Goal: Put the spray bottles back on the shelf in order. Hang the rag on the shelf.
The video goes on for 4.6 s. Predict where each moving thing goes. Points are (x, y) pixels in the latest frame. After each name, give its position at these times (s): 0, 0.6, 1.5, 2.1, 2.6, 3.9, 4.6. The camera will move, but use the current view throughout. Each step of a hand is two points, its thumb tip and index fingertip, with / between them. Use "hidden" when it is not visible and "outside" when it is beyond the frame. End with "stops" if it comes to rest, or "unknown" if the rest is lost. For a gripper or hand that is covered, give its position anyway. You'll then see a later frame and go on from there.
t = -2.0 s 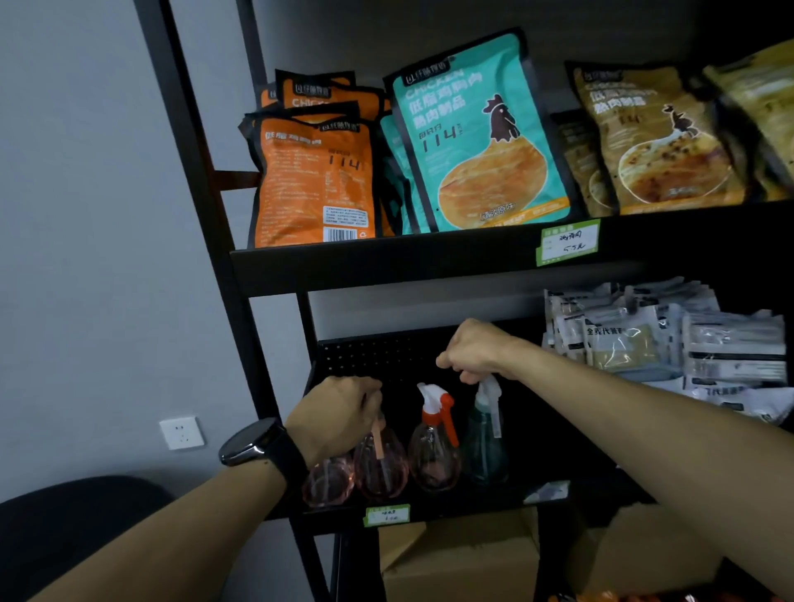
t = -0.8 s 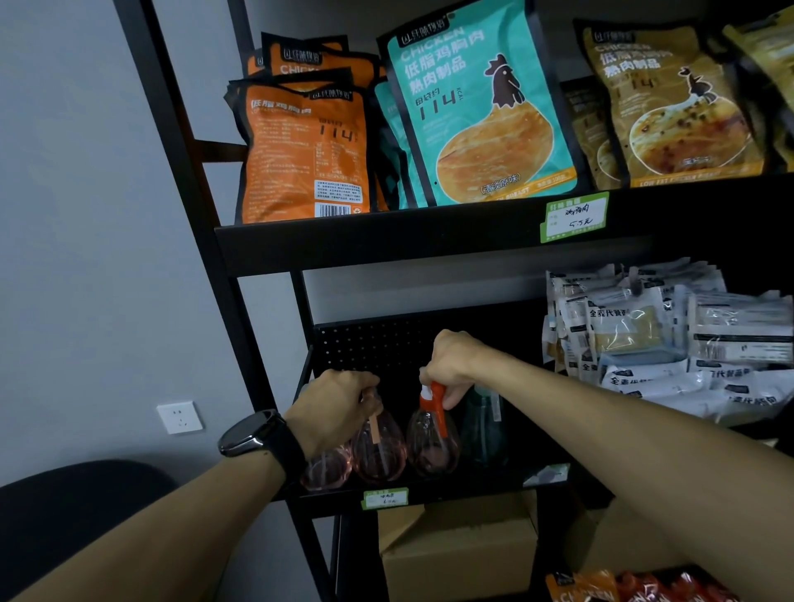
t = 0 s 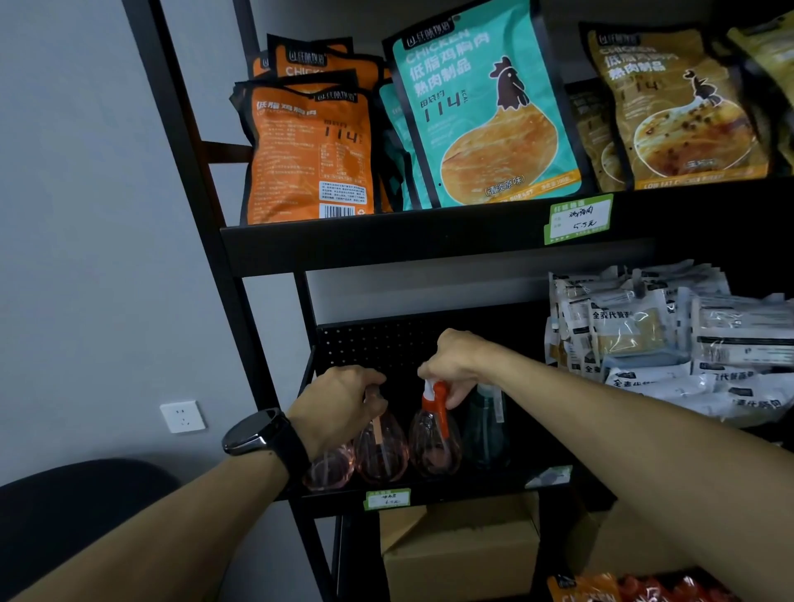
clear spray bottle with red trigger: (435, 436) (443, 435) (445, 436) (445, 436) (444, 438) (414, 465) hidden
green spray bottle with white trigger: (486, 428) (486, 428) (490, 429) (491, 428) (493, 427) (469, 465) hidden
left hand: (385, 395)/(387, 379) (443, 378)/(436, 347) (450, 393)/(451, 369) (449, 395)/(451, 368) (444, 394)/(446, 363) (112, 444)/(140, 408) outside
right hand: (425, 373)/(435, 383) (489, 330)/(499, 332) (488, 365)/(493, 372) (488, 367)/(490, 373) (484, 347)/(500, 351) (286, 370)/(302, 364) outside

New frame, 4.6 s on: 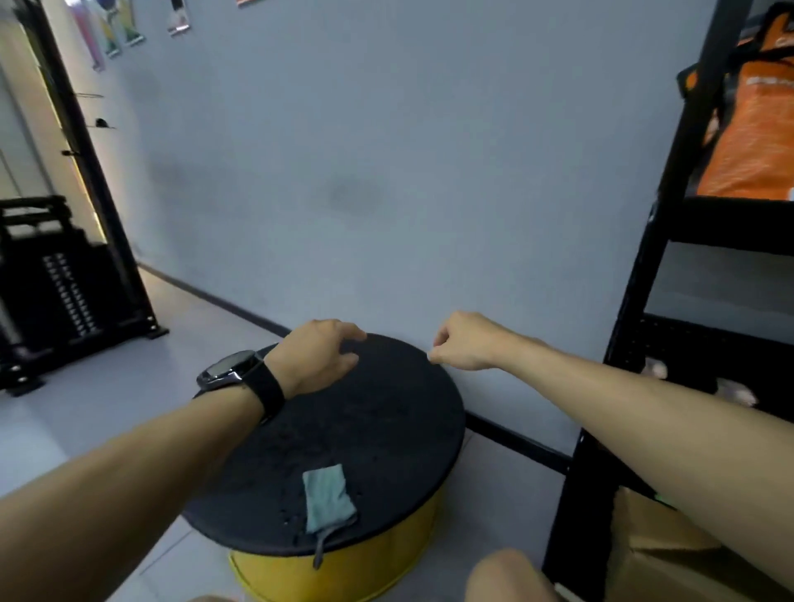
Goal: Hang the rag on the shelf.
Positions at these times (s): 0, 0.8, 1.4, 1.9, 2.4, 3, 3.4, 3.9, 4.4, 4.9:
small green rag: (328, 499) (328, 499) (328, 499) (328, 498) (330, 504) (330, 504) (330, 502) (329, 496) (332, 461) (327, 376)
left hand: (356, 353)/(364, 332) (287, 404)/(293, 394) (300, 445)/(304, 437) (308, 469)/(306, 469) (311, 476)/(309, 473) (311, 477)/(308, 473) (317, 473)/(315, 475) (317, 470)/(319, 468) (320, 447)/(323, 446) (312, 356)/(318, 353)
right hand: (440, 356)/(449, 354) (337, 416)/(344, 419) (346, 450)/(348, 456) (334, 464)/(331, 451) (336, 471)/(329, 459) (338, 470)/(329, 470) (335, 470)/(327, 469) (336, 467)/(332, 466) (343, 441)/(338, 442) (341, 356)/(334, 356)

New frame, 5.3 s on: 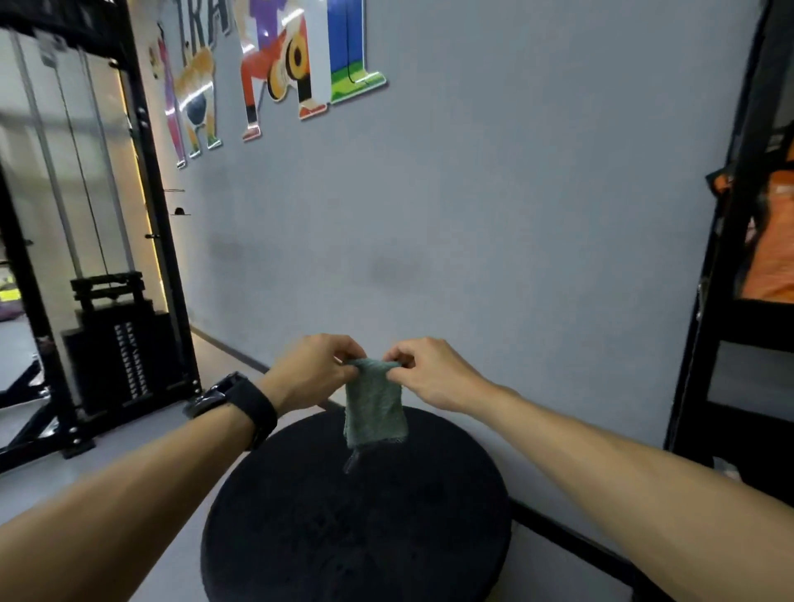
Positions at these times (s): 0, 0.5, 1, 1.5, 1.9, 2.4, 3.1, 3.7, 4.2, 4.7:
small green rag: (375, 405) (403, 363) (498, 364) (683, 397) outside outside outside outside outside outside
left hand: (353, 366)/(362, 361) (378, 317)/(390, 311) (459, 309)/(474, 305) (622, 331)/(640, 331) outside outside outside outside outside outside
right hand: (388, 371)/(381, 372) (422, 320)/(411, 321) (510, 315)/(501, 316) (681, 338)/(673, 338) outside outside outside outside outside outside

